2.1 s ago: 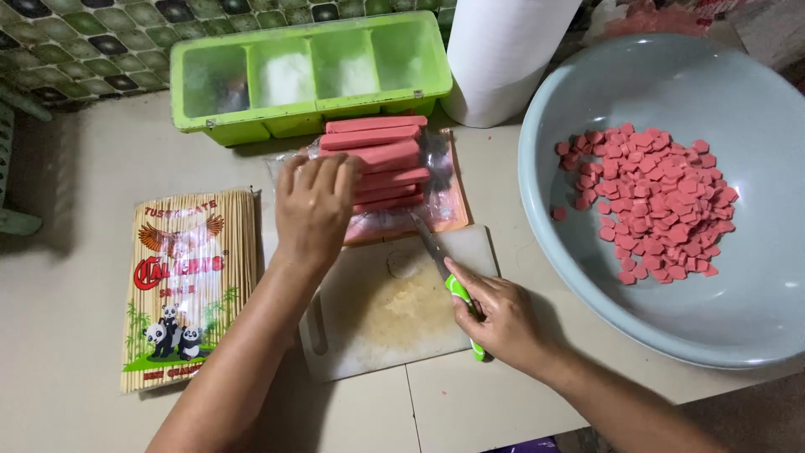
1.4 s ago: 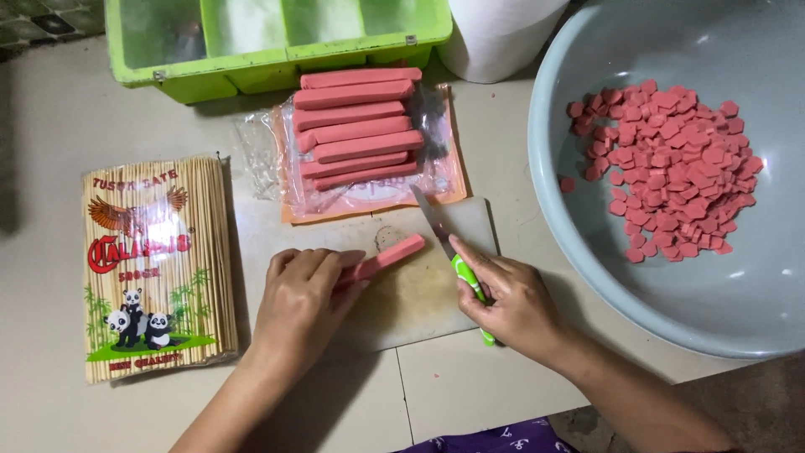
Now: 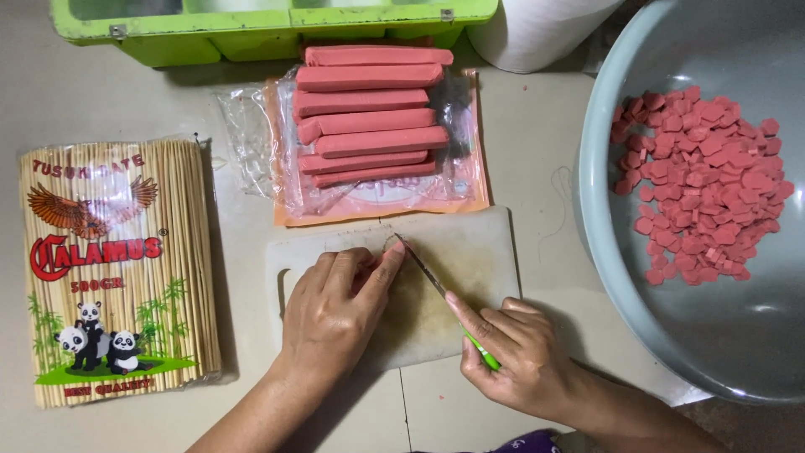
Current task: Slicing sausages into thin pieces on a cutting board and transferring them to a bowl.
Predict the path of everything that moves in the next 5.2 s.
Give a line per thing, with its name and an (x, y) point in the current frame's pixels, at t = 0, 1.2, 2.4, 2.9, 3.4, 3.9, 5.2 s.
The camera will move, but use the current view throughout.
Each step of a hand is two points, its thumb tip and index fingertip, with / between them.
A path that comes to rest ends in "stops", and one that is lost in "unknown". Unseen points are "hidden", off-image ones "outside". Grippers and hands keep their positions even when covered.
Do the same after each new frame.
green-handled knife: (445, 296) (437, 281) (468, 311) (437, 293) (425, 285) stops
left hand: (381, 261)/(397, 245) (366, 262)/(395, 243) (383, 267)/(396, 247) (369, 267)/(392, 253) (370, 264)/(392, 252) (369, 269)/(392, 250) (383, 277)/(391, 266)
right hand: (469, 330)/(450, 295) (469, 321)/(436, 286) (487, 331)/(458, 288) (462, 328)/(440, 292) (458, 322)/(428, 291) (458, 321)/(426, 289) (454, 318)/(420, 280)

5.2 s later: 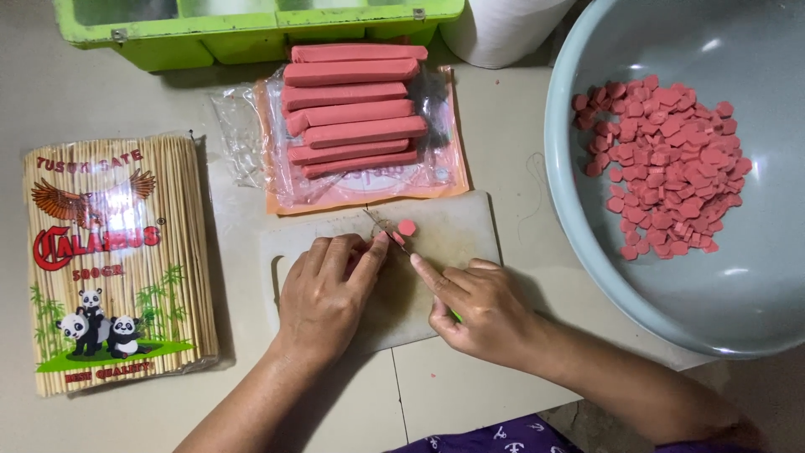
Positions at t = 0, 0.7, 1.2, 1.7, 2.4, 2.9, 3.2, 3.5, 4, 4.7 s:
green-handled knife: (411, 257) (409, 259) (410, 265) (405, 262) (396, 250) (397, 250) (409, 262) (412, 262) (406, 262) (405, 267)
right hand: (441, 293)/(406, 255) (437, 295)/(400, 256) (441, 299)/(414, 265) (439, 298)/(407, 264) (424, 287)/(396, 252) (426, 289)/(399, 255) (437, 298)/(412, 260) (441, 297)/(415, 256) (432, 299)/(411, 262) (438, 303)/(409, 270)

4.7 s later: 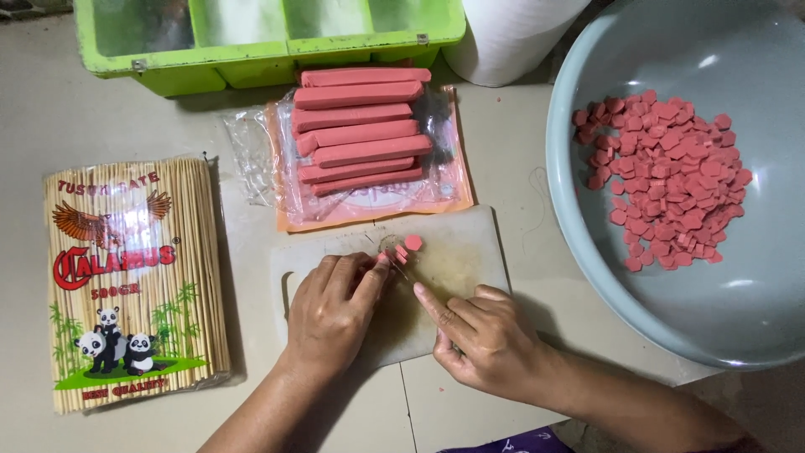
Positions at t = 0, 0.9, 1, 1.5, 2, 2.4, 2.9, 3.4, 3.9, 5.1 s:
green-handled knife: (413, 283) (409, 283) (408, 283) (406, 281) (406, 281) (406, 280) (404, 278) (398, 272) (393, 266) (411, 284)
right hand: (445, 319)/(416, 287) (442, 318)/(413, 287) (440, 320)/(412, 286) (438, 319)/(412, 285) (439, 316)/(411, 284) (434, 317)/(408, 284) (435, 316)/(409, 282) (428, 311)/(402, 276) (420, 306)/(395, 269) (438, 318)/(412, 283)

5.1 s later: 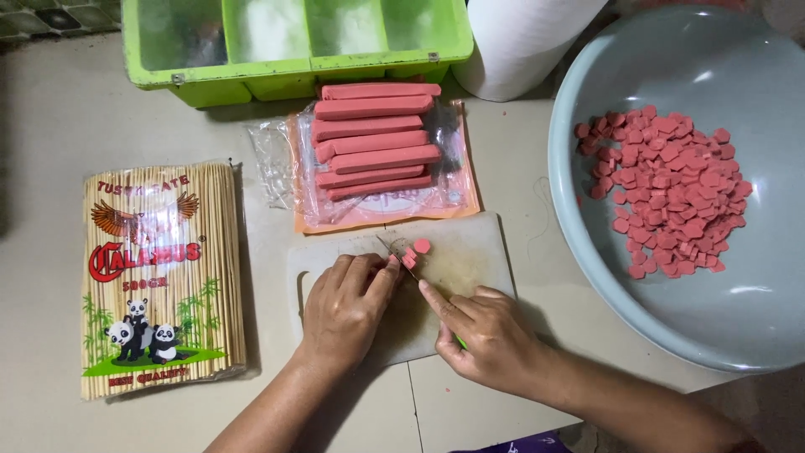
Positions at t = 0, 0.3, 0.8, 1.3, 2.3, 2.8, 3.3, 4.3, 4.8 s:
left hand: (390, 266)/(390, 263) (392, 265)/(389, 267) (397, 268)/(388, 262) (395, 272)/(386, 268) (390, 266)/(382, 271) (391, 269)/(384, 269) (389, 268)/(383, 275) (388, 264)/(384, 270) (390, 267)/(379, 276)

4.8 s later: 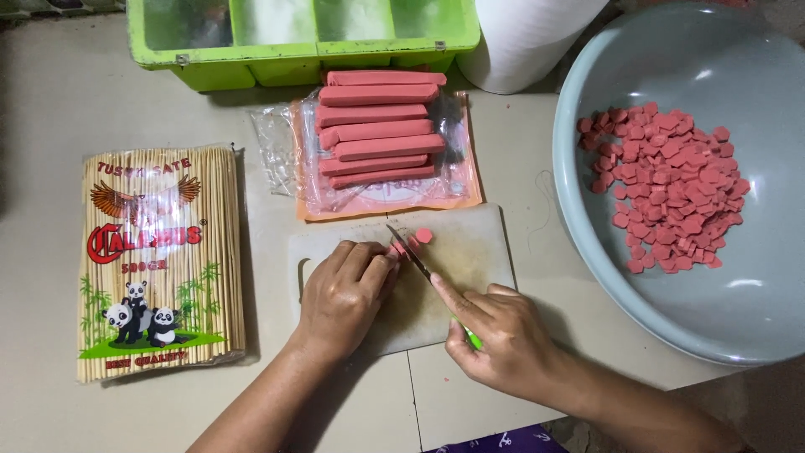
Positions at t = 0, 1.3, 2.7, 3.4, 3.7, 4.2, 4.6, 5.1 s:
green-handled knife: (431, 279) (419, 277) (414, 278) (401, 262) (409, 271) (418, 282) stops
left hand: (394, 255)/(383, 263) (395, 255)/(381, 260) (393, 259)/(383, 264) (387, 258)/(383, 263) (386, 257)/(380, 264) (395, 266)/(382, 263) (380, 267)/(377, 267) (382, 270)/(379, 264)
right hand: (457, 318)/(435, 274) (445, 312)/(423, 276) (442, 316)/(418, 279) (427, 303)/(404, 265) (437, 313)/(411, 274) (443, 314)/(421, 273) (441, 316)/(419, 282) (447, 320)/(417, 288)

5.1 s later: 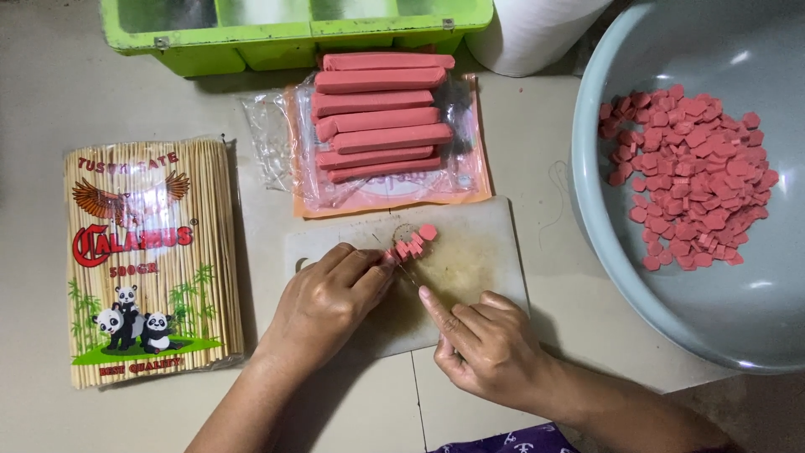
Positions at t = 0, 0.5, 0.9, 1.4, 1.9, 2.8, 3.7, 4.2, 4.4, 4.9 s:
green-handled knife: (418, 286) (417, 285) (409, 280) (400, 264) (416, 280) (411, 285) (405, 280) (394, 265) (398, 272) (406, 280)
left hand: (384, 270)/(381, 264) (385, 270)/(380, 266) (381, 267)/(377, 270) (380, 263)/(375, 271) (385, 270)/(374, 270) (372, 275)/(369, 277) (372, 272)/(370, 273) stops
right hand: (453, 323)/(422, 291) (446, 324)/(421, 288) (441, 319)/(412, 284) (425, 304)/(401, 267) (442, 313)/(416, 275) (437, 322)/(415, 286) (436, 322)/(408, 284) (420, 307)/(396, 269) (427, 313)/(402, 277) (436, 319)/(408, 283)

